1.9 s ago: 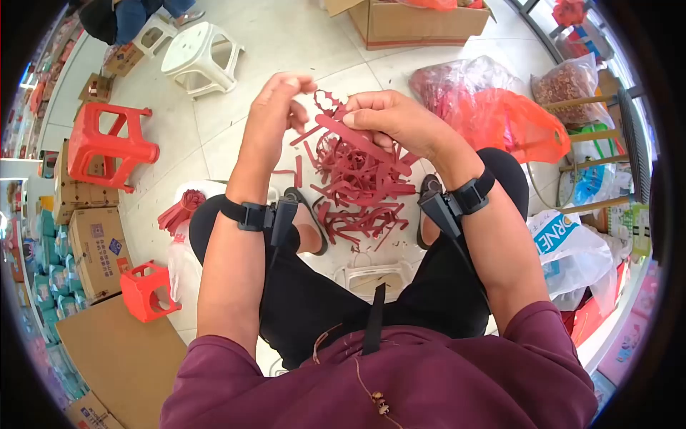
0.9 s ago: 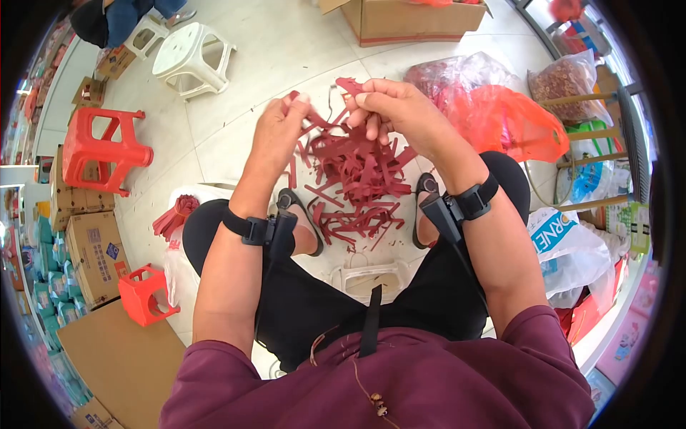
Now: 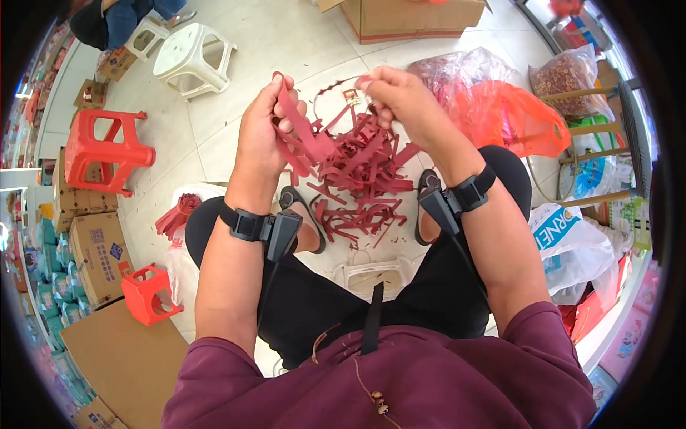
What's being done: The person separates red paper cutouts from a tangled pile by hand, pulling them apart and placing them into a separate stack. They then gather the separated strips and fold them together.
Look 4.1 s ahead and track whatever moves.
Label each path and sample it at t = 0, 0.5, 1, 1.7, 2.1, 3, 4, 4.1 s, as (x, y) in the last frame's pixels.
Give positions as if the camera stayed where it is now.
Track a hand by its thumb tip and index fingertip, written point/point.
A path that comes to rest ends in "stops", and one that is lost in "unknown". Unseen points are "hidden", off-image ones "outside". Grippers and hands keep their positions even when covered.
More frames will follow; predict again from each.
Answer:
tangled bunch of red paper cutouts: (354, 150) (343, 148) (367, 153) (358, 160) (365, 155) (370, 152) stops
left hand: (279, 77)/(292, 84) (255, 73)/(270, 74) (181, 89)/(190, 86) (339, 112)/(339, 94) (274, 92)/(271, 91) (373, 127)/(370, 122) (365, 114)/(368, 118) (352, 107)/(361, 111)
right hand: (365, 86)/(359, 90) (332, 124)/(329, 131) (363, 112)/(362, 124) (347, 128)/(352, 130) (357, 119)/(363, 126) (361, 100)/(364, 111) (377, 59)/(365, 66) (388, 55)/(376, 62)

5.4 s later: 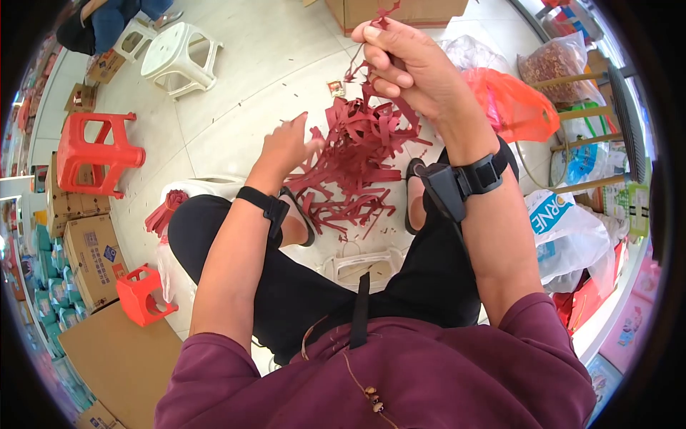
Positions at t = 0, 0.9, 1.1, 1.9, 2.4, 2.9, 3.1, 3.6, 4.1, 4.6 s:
tangled bunch of red paper cutouts: (362, 129) (321, 139) (337, 144) (359, 131) (342, 126) (326, 103) (329, 111) (334, 113) (332, 139) (338, 134)
left hand: (321, 142)/(304, 114) (309, 46)/(326, 61) (340, 104)/(314, 67) (338, 119)/(337, 108) (314, 107)/(317, 104) (234, 87)/(248, 82) (178, 88)/(198, 87) (200, 73)/(219, 88) (257, 65)/(281, 78) (260, 83)/(273, 92)
right hand: (373, 28)/(356, 37) (314, 95)/(320, 107) (335, 76)/(336, 96) (368, 63)/(364, 75) (361, 76)/(360, 89) (368, 69)/(369, 81) (379, 63)/(378, 72) (368, 53)/(355, 57) (308, 121)/(308, 98) (326, 91)/(335, 107)

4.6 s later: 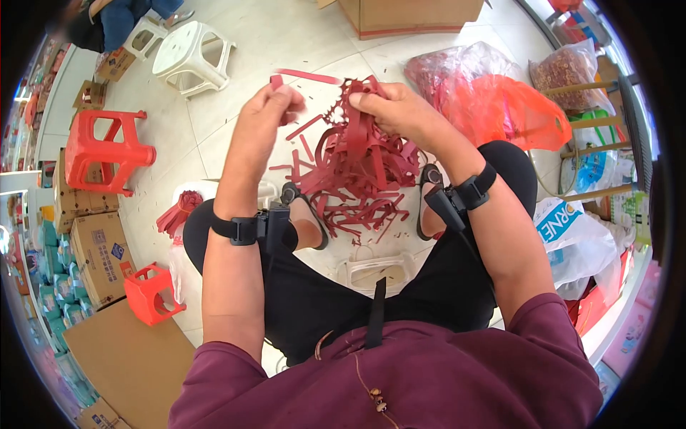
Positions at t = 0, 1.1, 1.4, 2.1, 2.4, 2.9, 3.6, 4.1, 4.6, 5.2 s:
tangled bunch of red paper cutouts: (364, 142) (378, 137) (371, 139) (378, 138) (384, 136) (402, 131) (382, 129) (406, 131) (376, 140) (351, 145)
left hand: (286, 87)/(298, 97) (356, 109)/(362, 113) (348, 108)/(353, 107) (354, 120)/(358, 125) (282, 87)/(291, 96) (335, 127)/(324, 114) (278, 97)/(285, 107) (367, 108)/(363, 115) (305, 86)/(316, 96) (283, 88)/(292, 86)
right hand: (353, 99)/(361, 114) (373, 72)/(370, 94) (368, 77)/(374, 96) (371, 93)/(373, 101) (393, 70)/(395, 81) (402, 65)/(403, 83) (426, 47)/(429, 64) (417, 50)/(417, 65) (416, 58)/(418, 72) (362, 88)/(360, 90)

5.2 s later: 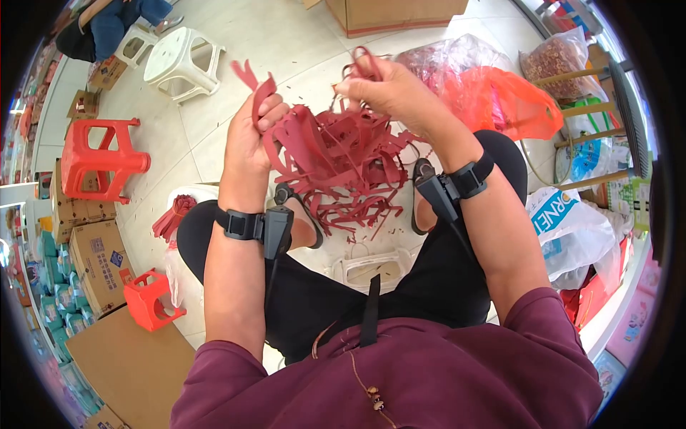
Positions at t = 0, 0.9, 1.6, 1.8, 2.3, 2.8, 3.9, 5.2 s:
tangled bunch of red paper cutouts: (334, 142) (347, 146) (378, 123) (380, 120) (361, 136) (375, 132) (355, 142) (369, 134)
left hand: (265, 89)/(274, 87) (285, 96)/(296, 100) (315, 118)/(322, 122) (304, 127)/(303, 130) (344, 108)/(346, 102) (345, 120)/(328, 101) (305, 104)/(306, 110) (298, 94)/(296, 100)
right hand: (342, 84)/(342, 87) (342, 106)/(349, 114) (379, 59)/(384, 74) (377, 59)/(386, 75) (353, 75)/(364, 91) (366, 64)/(376, 82) (354, 104)/(360, 118) (368, 61)/(367, 75)

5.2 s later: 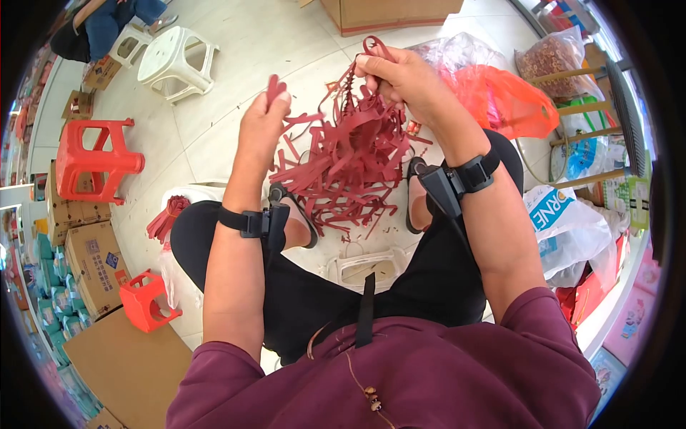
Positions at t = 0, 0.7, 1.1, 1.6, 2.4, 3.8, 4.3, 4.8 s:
tangled bunch of red paper cutouts: (362, 134) (371, 127) (348, 141) (350, 140) (368, 123) (363, 134) (363, 148) (348, 155)
left hand: (290, 94)/(289, 100) (329, 109)/(330, 124) (301, 68)/(314, 81) (345, 112)/(343, 119) (341, 120)/(336, 129) (334, 88)/(336, 100) (353, 98)/(354, 117) (286, 70)/(285, 99)
right hand: (361, 60)/(361, 74) (373, 49)/(370, 66) (335, 117)/(330, 101) (342, 89)/(345, 101) (378, 54)/(381, 69) (366, 46)/(353, 59) (355, 45)/(337, 57) (343, 109)/(333, 105)

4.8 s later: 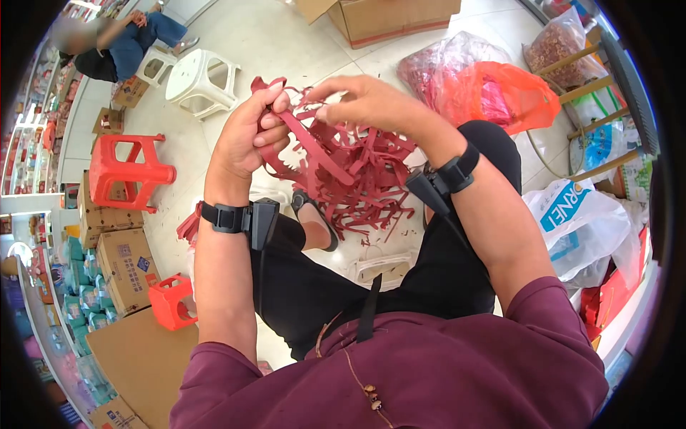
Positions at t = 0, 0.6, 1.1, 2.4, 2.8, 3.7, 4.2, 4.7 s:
tangled bunch of red paper cutouts: (332, 150) (342, 148) (328, 157) (331, 148) (340, 148) (332, 152) (314, 150) (305, 155)
left hand: (274, 86)/(275, 108) (251, 80)/(256, 94) (255, 85)/(266, 92) (204, 97)/(199, 136) (261, 113)/(263, 118) (292, 114)/(289, 132) (251, 112)/(253, 124) (228, 109)/(235, 121)
right hand: (322, 112)/(319, 110) (334, 86)/(332, 96) (330, 111)/(325, 120) (327, 136)/(328, 127) (330, 120)/(329, 119) (333, 101)/(336, 112) (360, 66)/(364, 80) (352, 91)/(359, 96)

